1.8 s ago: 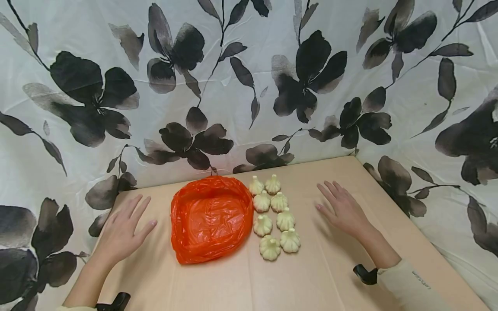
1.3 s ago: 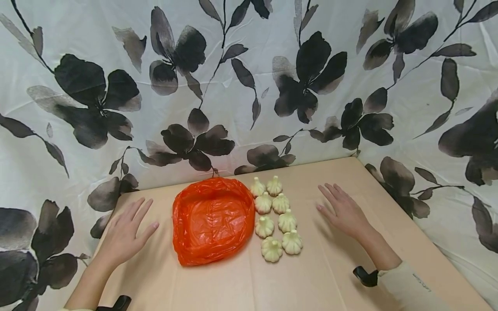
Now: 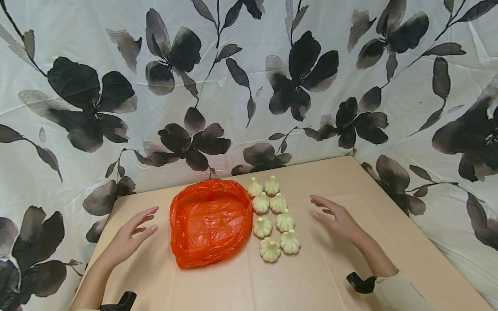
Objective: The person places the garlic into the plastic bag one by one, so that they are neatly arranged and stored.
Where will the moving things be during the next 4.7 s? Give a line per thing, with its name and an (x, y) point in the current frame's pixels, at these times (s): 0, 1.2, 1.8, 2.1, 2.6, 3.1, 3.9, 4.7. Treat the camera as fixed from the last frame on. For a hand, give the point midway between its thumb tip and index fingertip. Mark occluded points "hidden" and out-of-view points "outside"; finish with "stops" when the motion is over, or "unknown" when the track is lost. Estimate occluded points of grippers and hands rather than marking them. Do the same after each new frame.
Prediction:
left hand: (155, 219) (160, 219) (162, 224) (163, 225) (168, 230) (171, 233) (172, 229) (176, 235)
right hand: (312, 206) (301, 217) (298, 223) (299, 226) (298, 230) (296, 232) (289, 236) (294, 240)

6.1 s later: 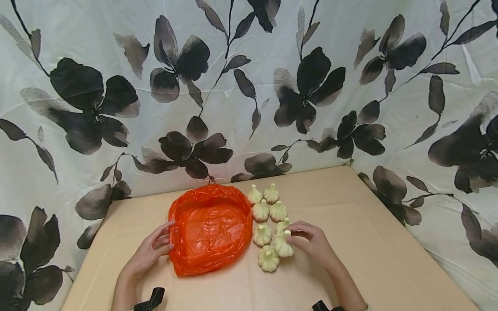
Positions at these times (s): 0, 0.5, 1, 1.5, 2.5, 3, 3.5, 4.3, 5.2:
white garlic bulb: (283, 245) (280, 238) (276, 234) (275, 236) (266, 235) (261, 233) (255, 233) (246, 231) (235, 230)
right hand: (285, 237) (281, 229) (277, 226) (275, 227) (266, 225) (260, 224) (254, 223) (243, 221) (232, 220)

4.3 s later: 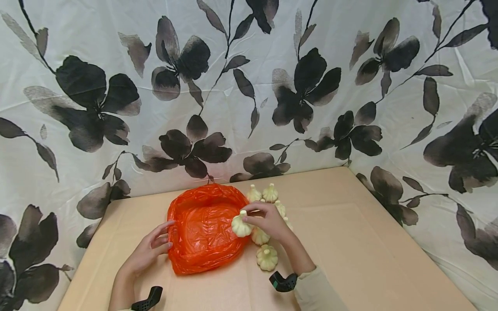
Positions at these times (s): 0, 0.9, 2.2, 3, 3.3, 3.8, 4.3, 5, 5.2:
white garlic bulb: (242, 226) (231, 225) (215, 229) (206, 233) (204, 234) (200, 238) (195, 242) stops
right hand: (240, 216) (229, 215) (211, 220) (202, 224) (199, 224) (195, 228) (188, 234) (184, 237) (184, 237)

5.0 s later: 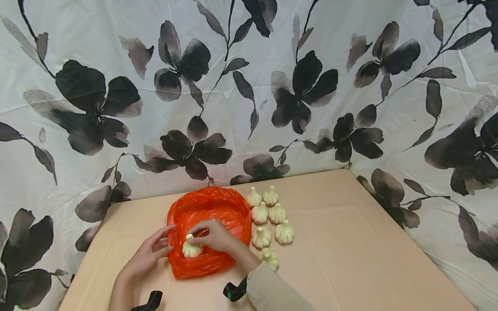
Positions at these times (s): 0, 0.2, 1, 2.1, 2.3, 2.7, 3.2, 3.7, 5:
right hand: (185, 241) (185, 241) (185, 239) (198, 233) (204, 230) (215, 232) (222, 236) (232, 233) (256, 236)

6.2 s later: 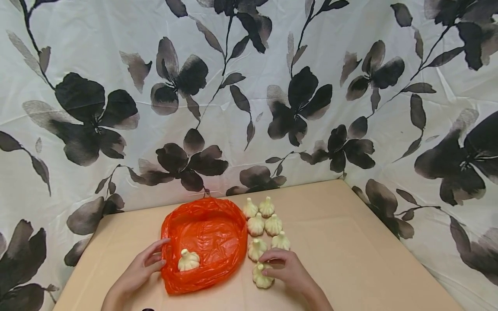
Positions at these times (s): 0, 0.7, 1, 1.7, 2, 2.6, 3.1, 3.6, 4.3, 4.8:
white garlic bulb: (263, 276) (259, 279) (259, 278) (259, 274) (257, 270) (254, 263) (247, 257) (241, 259) (231, 255) (225, 255)
right hand: (259, 269) (254, 268) (252, 268) (252, 262) (252, 258) (248, 252) (243, 245) (237, 244) (227, 240) (221, 240)

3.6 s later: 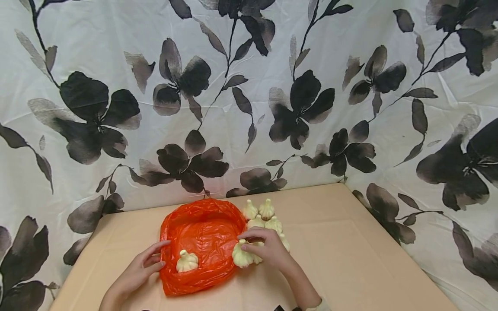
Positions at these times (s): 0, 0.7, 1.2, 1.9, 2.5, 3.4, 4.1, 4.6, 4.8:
white garlic bulb: (243, 255) (233, 251) (228, 250) (221, 247) (216, 246) (209, 244) (203, 241) (201, 239) (198, 239)
right hand: (238, 244) (227, 240) (221, 240) (215, 236) (210, 235) (202, 233) (197, 231) (195, 228) (192, 228)

